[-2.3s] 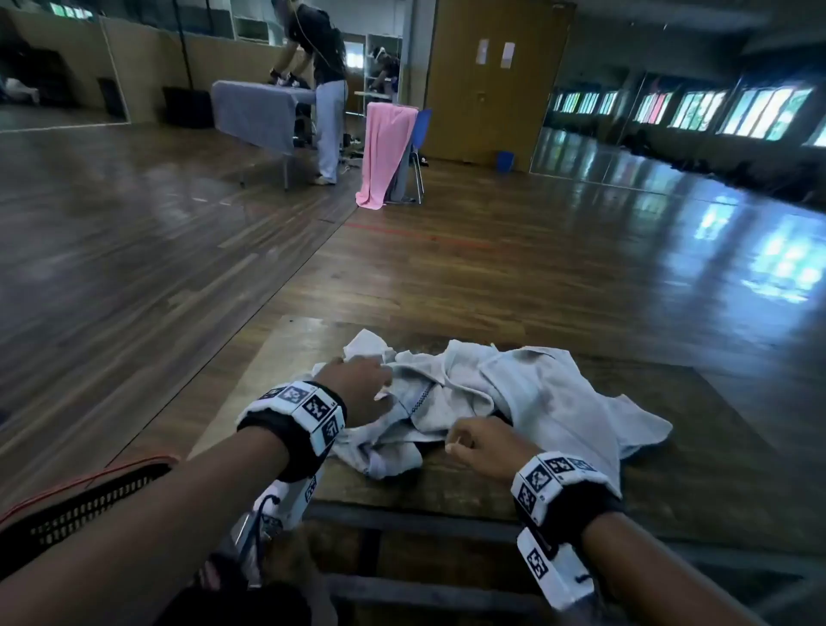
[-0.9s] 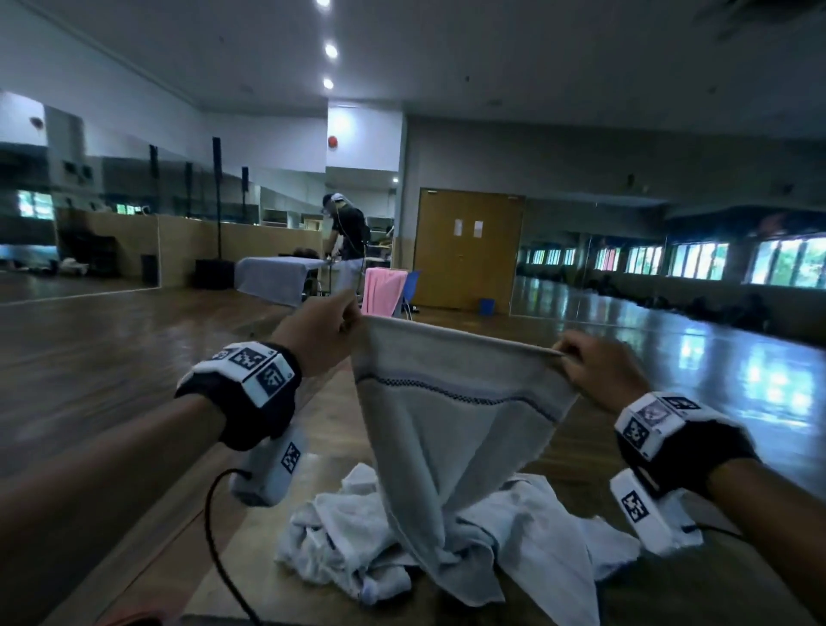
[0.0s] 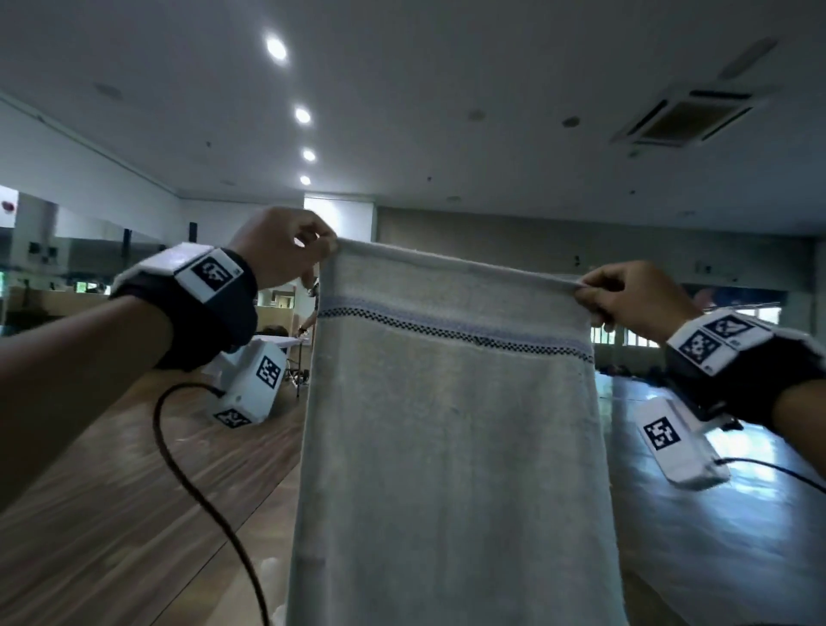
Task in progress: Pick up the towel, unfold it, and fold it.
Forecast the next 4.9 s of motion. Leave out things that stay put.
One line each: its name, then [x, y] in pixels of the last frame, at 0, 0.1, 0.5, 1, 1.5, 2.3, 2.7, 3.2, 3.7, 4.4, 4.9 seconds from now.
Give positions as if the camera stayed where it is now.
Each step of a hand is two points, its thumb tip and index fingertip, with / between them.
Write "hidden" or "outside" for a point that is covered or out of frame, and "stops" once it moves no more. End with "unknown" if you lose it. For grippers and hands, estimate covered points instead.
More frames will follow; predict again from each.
white towel with checkered stripe: [454, 452] [448, 466] [425, 480] [420, 500] outside outside outside outside outside outside outside
left hand: [336, 240]/[336, 246] [333, 287]/[331, 290] [321, 278]/[318, 280] [324, 343]/[321, 350] outside outside outside outside outside outside outside
right hand: [576, 290]/[573, 292] [561, 322]/[559, 323] [553, 301]/[546, 300] [541, 380]/[535, 379] outside outside outside outside outside outside outside

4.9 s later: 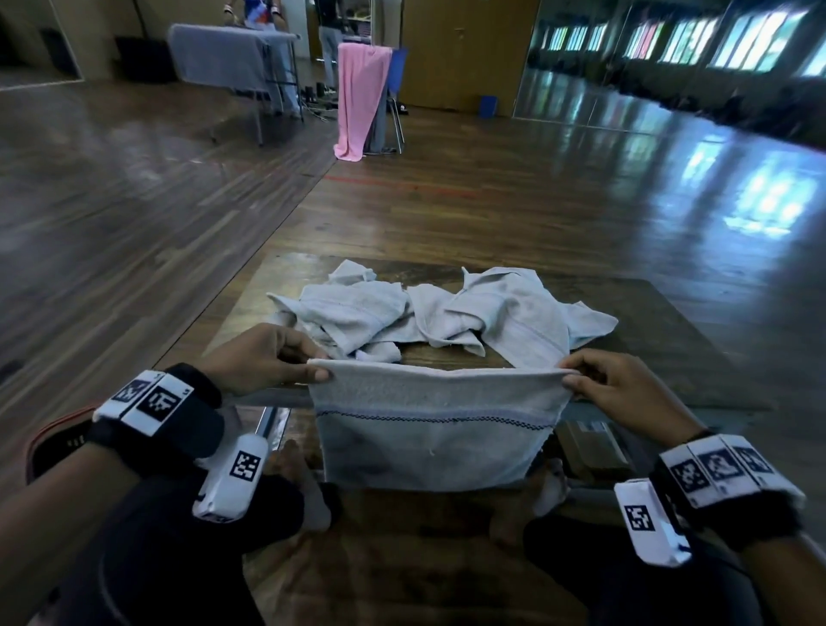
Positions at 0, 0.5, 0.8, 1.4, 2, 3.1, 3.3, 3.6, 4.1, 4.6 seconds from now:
white towel with checkered stripe: [436, 426] [436, 379] [455, 241] [430, 361] [428, 358] [430, 363] [439, 276] [441, 304] [438, 344] [436, 343]
left hand: [327, 378]/[325, 371] [337, 286]/[332, 279] [340, 177]/[334, 174] [345, 352]/[342, 351] [355, 312]/[355, 304] [347, 325]/[352, 314] [346, 249]/[349, 240] [352, 321]/[353, 320] [352, 379]/[348, 372] [412, 375]/[412, 371]
right hand: [563, 378]/[555, 376] [565, 309]/[558, 301] [602, 210]/[600, 192] [524, 364]/[520, 361] [509, 335]/[503, 334] [516, 354]/[519, 346] [546, 281]/[548, 274] [532, 347]/[530, 338] [520, 391]/[524, 383] [485, 379]/[484, 379]

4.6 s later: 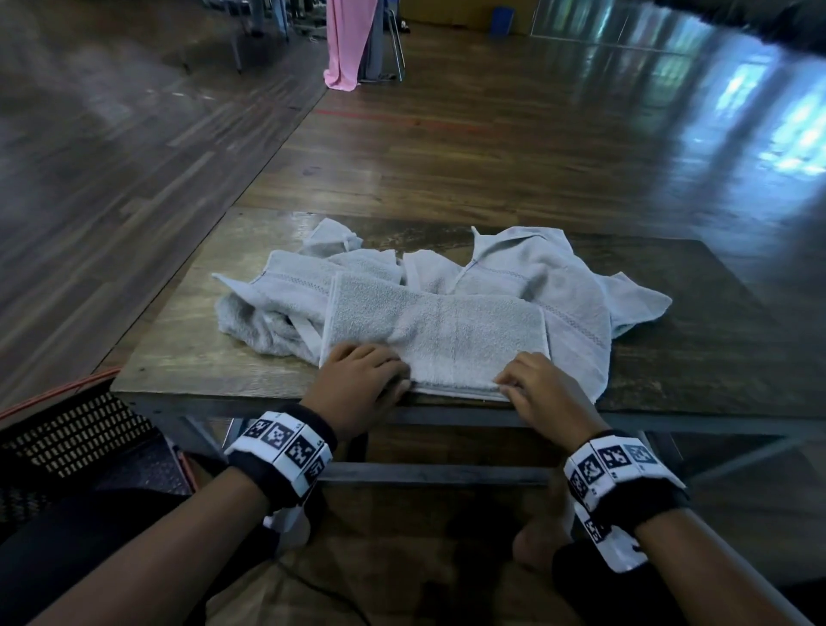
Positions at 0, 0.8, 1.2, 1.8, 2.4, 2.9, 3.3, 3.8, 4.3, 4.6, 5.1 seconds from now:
white towel with checkered stripe: [436, 338] [419, 336] [422, 337] [396, 335] [388, 338] [377, 322] [440, 339] [443, 351] [445, 346] [446, 349] [457, 364]
left hand: [404, 385]/[405, 376] [392, 328]/[395, 299] [346, 316]/[344, 279] [322, 355]/[303, 349] [322, 357]/[299, 348] [304, 308]/[294, 304] [454, 392]/[453, 372] [470, 430]/[466, 408] [471, 423]/[478, 411] [479, 434]/[485, 424] [446, 324]/[453, 283]
right hand: [500, 386]/[498, 384] [421, 336]/[427, 301] [481, 364]/[498, 325] [416, 282]/[423, 262] [328, 267]/[328, 263] [386, 229]/[382, 228] [488, 293]/[484, 304] [488, 334]/[496, 340] [498, 323]/[509, 329] [496, 329]/[503, 334] [496, 333]/[509, 318]

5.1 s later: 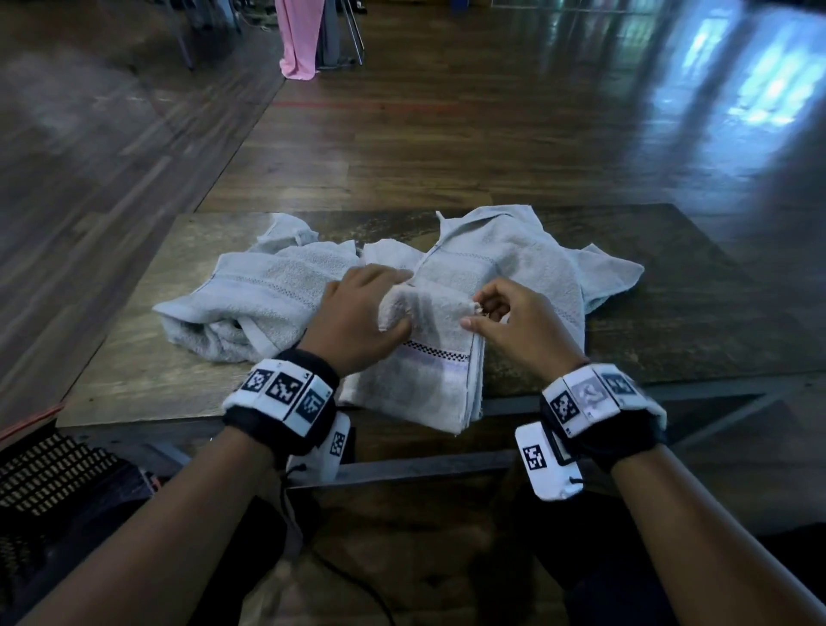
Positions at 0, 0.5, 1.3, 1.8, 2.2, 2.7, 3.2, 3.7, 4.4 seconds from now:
white towel with checkered stripe: [423, 359] [433, 390] [409, 378] [415, 383] [417, 382] [417, 382] [415, 372] stops
left hand: [408, 318]/[412, 274] [422, 352]/[410, 351] [374, 328]/[355, 331] [369, 324]/[379, 313] [376, 326]/[383, 321] [369, 321]/[368, 325] [365, 309]/[366, 310] [395, 348]/[401, 319] [367, 351]/[345, 364]
right hand: [461, 322]/[473, 305] [444, 352]/[447, 316] [447, 324]/[456, 310] [455, 332]/[455, 324] [462, 327]/[465, 322] [463, 327]/[466, 325] [462, 318]/[462, 320] [432, 347]/[444, 324] [476, 339]/[489, 359]

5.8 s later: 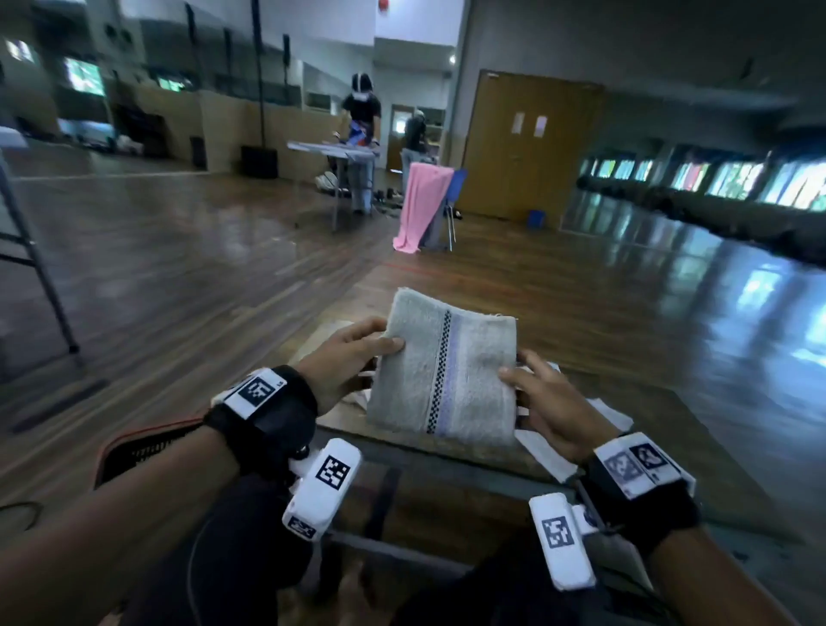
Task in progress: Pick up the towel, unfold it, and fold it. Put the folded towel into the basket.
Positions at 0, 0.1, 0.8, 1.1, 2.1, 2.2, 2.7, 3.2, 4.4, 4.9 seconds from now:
white towel with checkered stripe: [445, 370] [424, 328] [171, 429] [179, 503] [184, 503] [187, 510] [186, 510] [186, 510] hidden hidden
white towel with checkered stripe: [607, 416] [607, 416] [607, 416] [607, 416] [607, 416] [607, 416] [607, 416] [607, 416] [607, 416] [554, 382]
left hand: [401, 345]/[406, 334] [378, 301]/[383, 290] [119, 440]/[124, 435] [140, 512]/[138, 512] [162, 503]/[152, 490] [172, 504]/[164, 491] [165, 504]/[159, 506] [188, 386]/[177, 390] [509, 449]/[504, 442] [535, 461]/[549, 452]
right hand: [500, 366]/[491, 352] [480, 321]/[473, 307] [216, 409]/[215, 406] [210, 486]/[210, 487] [198, 497]/[203, 476] [198, 503]/[208, 482] [194, 501]/[209, 493] [256, 400]/[273, 401] [545, 489]/[552, 465] [592, 473]/[592, 470]

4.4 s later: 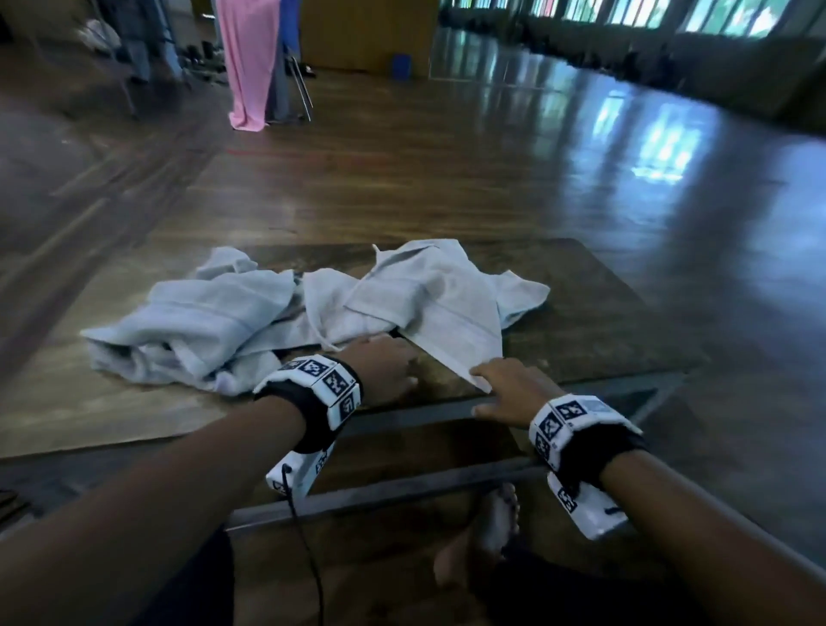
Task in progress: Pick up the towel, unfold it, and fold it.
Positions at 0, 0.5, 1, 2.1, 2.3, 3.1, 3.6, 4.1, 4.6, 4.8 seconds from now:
white towel with checkered stripe: [441, 299] [447, 302] [469, 301] [447, 146] [430, 42] [329, 75] [337, 152] [357, 387] [352, 392] [354, 394]
left hand: [417, 376]/[410, 364] [453, 376]/[467, 358] [528, 334]/[527, 336] unknown
right hand: [471, 408]/[472, 372] [524, 377]/[523, 375] [623, 308]/[621, 308] unknown

